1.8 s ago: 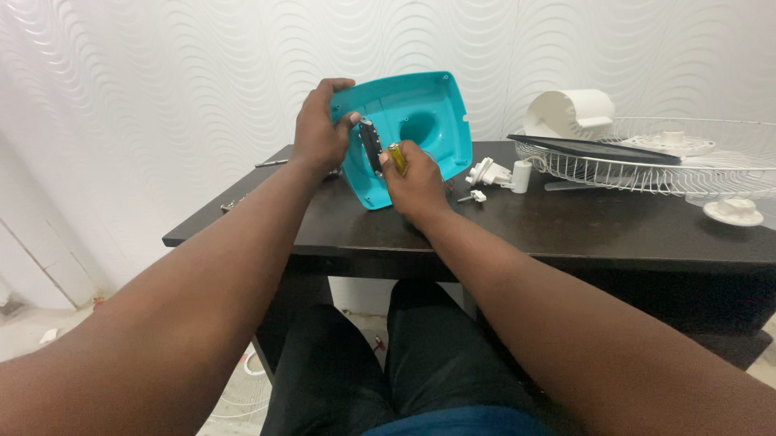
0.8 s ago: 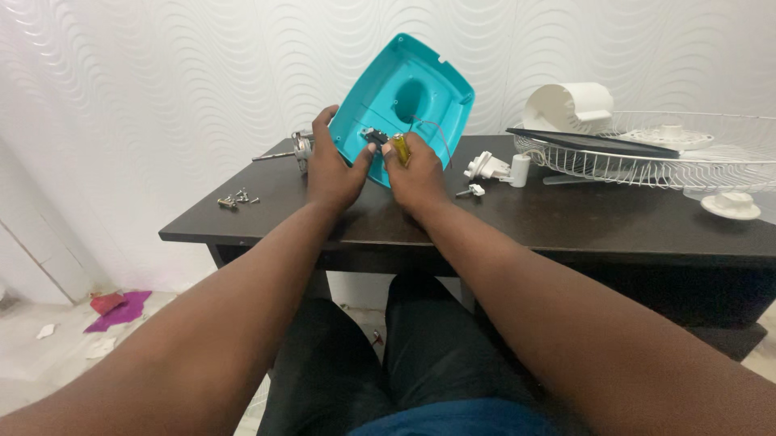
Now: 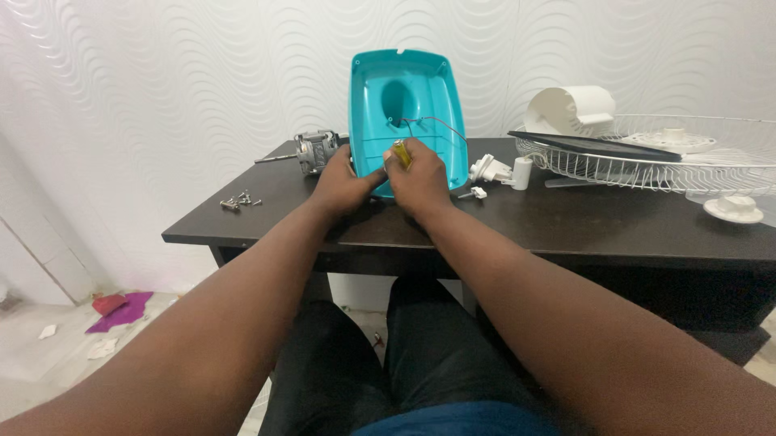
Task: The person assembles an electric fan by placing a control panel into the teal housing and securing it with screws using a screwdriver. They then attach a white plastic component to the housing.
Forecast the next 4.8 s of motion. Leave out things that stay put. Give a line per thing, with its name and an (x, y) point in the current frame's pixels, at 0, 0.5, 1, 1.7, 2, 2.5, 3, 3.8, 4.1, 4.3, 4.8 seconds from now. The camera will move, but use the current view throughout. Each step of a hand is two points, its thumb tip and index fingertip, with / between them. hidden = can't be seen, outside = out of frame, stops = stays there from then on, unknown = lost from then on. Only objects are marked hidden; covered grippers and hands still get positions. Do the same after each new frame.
yellow-handled screwdriver: (403, 154) (393, 158) (395, 157) (391, 162) (389, 163) (384, 166) (391, 163) (402, 156) (402, 156) (399, 155) (389, 163)
left hand: (388, 168)/(371, 154) (384, 166)/(358, 153) (384, 168)/(355, 145) (381, 172)/(363, 149) (382, 171)/(366, 147) (378, 173)/(363, 150) stops
right hand: (387, 153)/(395, 153) (385, 165)/(390, 160) (385, 167)/(391, 164) (381, 166)/(390, 165) (380, 168)/(393, 163) (382, 173)/(381, 159) (382, 166)/(388, 157) (387, 167)/(387, 164) stops

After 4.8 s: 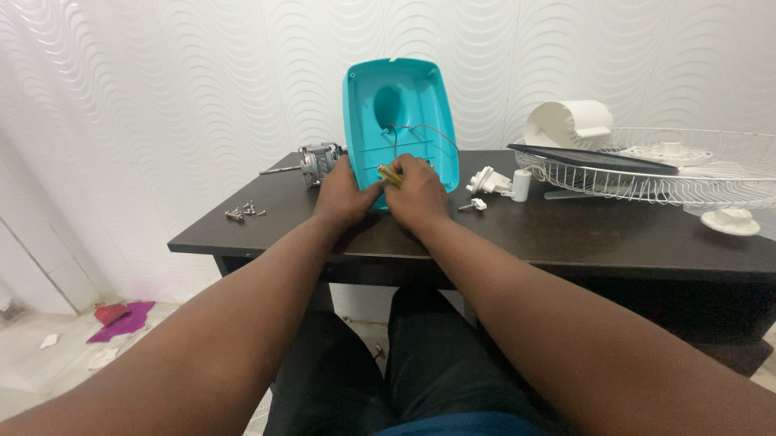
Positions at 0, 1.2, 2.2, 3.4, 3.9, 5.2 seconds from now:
yellow-handled screwdriver: (390, 176) (392, 176) (392, 176) (409, 172) (405, 174) (411, 170)
right hand: (388, 183)/(396, 173) (387, 179)/(397, 174) (386, 177)/(397, 176) (386, 169)/(399, 165) (384, 172)/(397, 166) (385, 164)/(403, 181)

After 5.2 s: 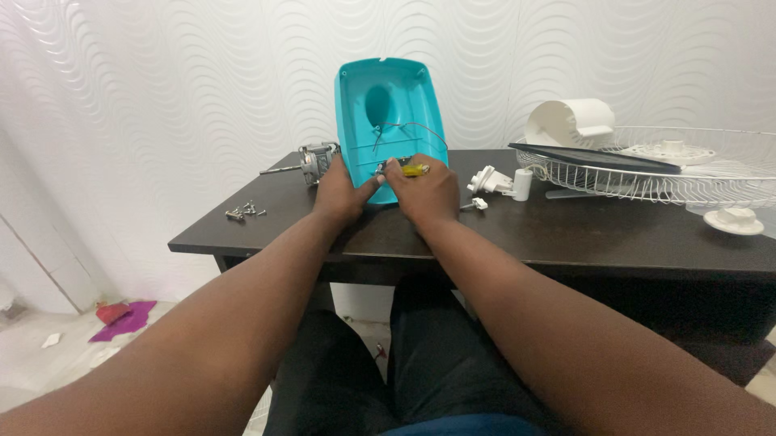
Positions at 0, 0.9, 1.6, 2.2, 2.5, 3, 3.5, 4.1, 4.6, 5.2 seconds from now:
yellow-handled screwdriver: (415, 170) (414, 165) (413, 162) (416, 169) (411, 167) (407, 174) (408, 167) (405, 166) (411, 168) (431, 159)
right hand: (389, 164)/(407, 181) (389, 156)/(407, 157) (389, 158)/(401, 149) (391, 160)/(406, 175) (387, 164)/(400, 164) (385, 168)/(408, 185) (386, 170)/(400, 165) (384, 173)/(395, 162) (386, 164)/(405, 173) (406, 150)/(421, 165)

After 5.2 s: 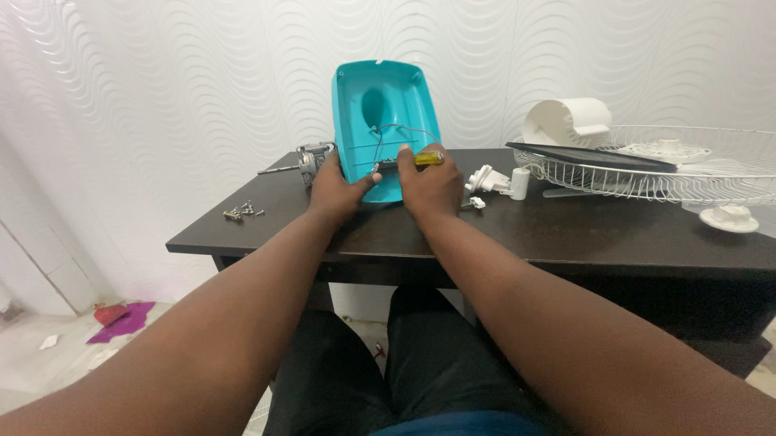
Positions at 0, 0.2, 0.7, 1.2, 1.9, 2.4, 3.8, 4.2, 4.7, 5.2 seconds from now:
teal plastic fan housing: (386, 131) (389, 133) (374, 133) (368, 138) (366, 143) stops
yellow-handled screwdriver: (427, 159) (435, 157) (437, 160) (420, 162) (401, 173) (407, 171) (405, 177) (405, 177) (411, 171) (417, 172)
black switch control panel: (390, 163) (396, 166) (369, 167) (352, 172) (338, 155) stops
left hand: (377, 178)/(351, 158) (376, 176)/(353, 153) (323, 152)/(315, 159) (301, 142)/(315, 144) (330, 148)/(317, 156) (311, 153)/(311, 160) (305, 152)/(315, 157) stops
right hand: (401, 149)/(417, 165) (412, 144)/(425, 161) (416, 142)/(426, 154) (407, 146)/(414, 142) (381, 169)/(387, 178) (390, 172)/(396, 170) (397, 181)/(409, 172) (401, 181)/(409, 170) (407, 172)/(421, 167) (410, 167)/(423, 164)

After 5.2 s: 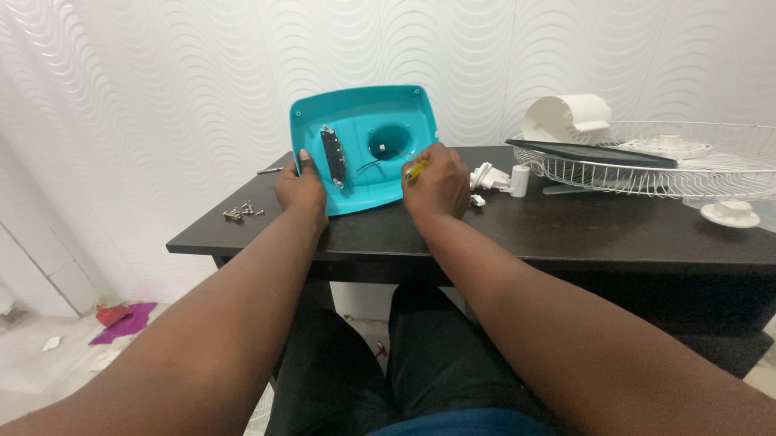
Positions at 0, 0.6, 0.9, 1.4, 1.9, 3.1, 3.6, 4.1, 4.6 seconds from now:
yellow-handled screwdriver: (416, 171) (415, 170) (415, 172) (417, 172) (412, 172) (403, 174) (404, 171) (403, 172) (397, 176)
right hand: (409, 166)/(422, 163) (408, 171)/(421, 167) (408, 174)/(419, 168) (409, 174)/(423, 168) (410, 175)/(422, 168) (396, 177)/(412, 178) (397, 178)/(411, 175) (399, 180)/(410, 179) (393, 186)/(407, 182)

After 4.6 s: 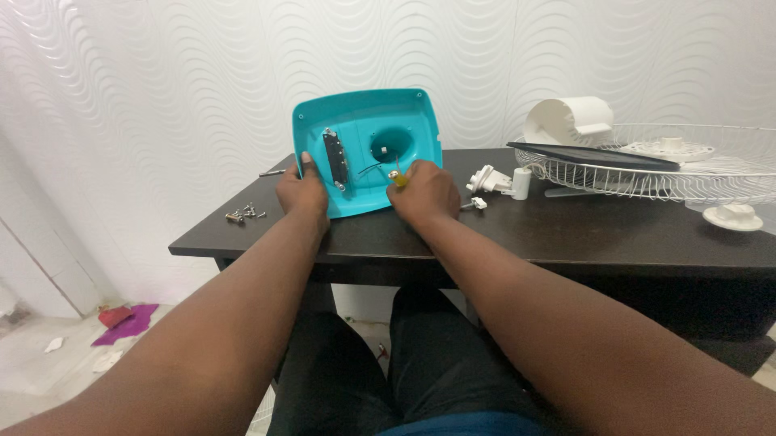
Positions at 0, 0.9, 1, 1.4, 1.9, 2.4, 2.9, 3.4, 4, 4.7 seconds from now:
yellow-handled screwdriver: (398, 178) (398, 178) (405, 177) (417, 164) (416, 173) (413, 171) (410, 174) (408, 178) (424, 168) (436, 166)
left hand: (307, 152)/(313, 158) (305, 153)/(313, 159) (305, 153)/(314, 158) (306, 153)/(313, 159) (304, 154)/(313, 159) (307, 154)/(310, 159) (310, 154)/(302, 162) (309, 152)/(308, 166) (312, 151)/(315, 163) (362, 156)/(344, 163)
right hand: (394, 188)/(408, 185) (395, 181)/(410, 177) (397, 178)/(409, 173) (405, 156)/(414, 155) (405, 182)/(416, 169) (407, 175)/(416, 162) (400, 177)/(417, 166) (401, 185)/(418, 168) (409, 161)/(417, 158) (408, 162)/(423, 156)

